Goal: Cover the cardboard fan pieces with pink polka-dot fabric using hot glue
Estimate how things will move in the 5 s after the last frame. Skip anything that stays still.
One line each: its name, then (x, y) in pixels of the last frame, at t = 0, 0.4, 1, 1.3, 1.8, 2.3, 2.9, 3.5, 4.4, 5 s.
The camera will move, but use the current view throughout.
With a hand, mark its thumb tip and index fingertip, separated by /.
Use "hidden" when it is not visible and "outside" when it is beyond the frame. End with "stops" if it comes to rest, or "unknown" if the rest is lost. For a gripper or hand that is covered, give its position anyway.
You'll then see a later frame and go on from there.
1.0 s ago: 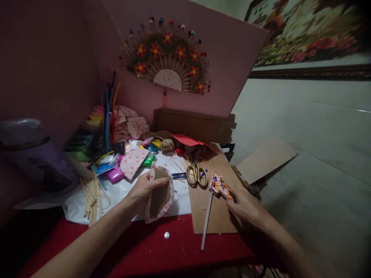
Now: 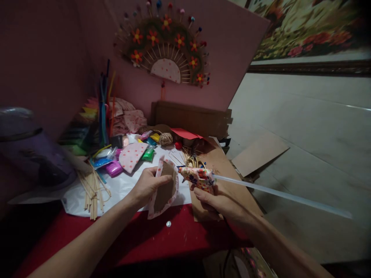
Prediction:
cardboard fan piece with pink polka-dot fabric edging: (164, 188) (163, 188) (162, 188) (162, 187) (162, 187) (162, 188) (162, 190) (163, 192) (164, 197) (165, 199)
left hand: (174, 177)/(171, 177) (173, 177)/(171, 176) (174, 179)/(172, 177) (173, 178)/(172, 177) (173, 179)/(172, 179) (174, 179)/(172, 179) (175, 179)/(172, 178) (175, 183)/(174, 180) (177, 189)/(176, 187) (178, 193)/(179, 191)

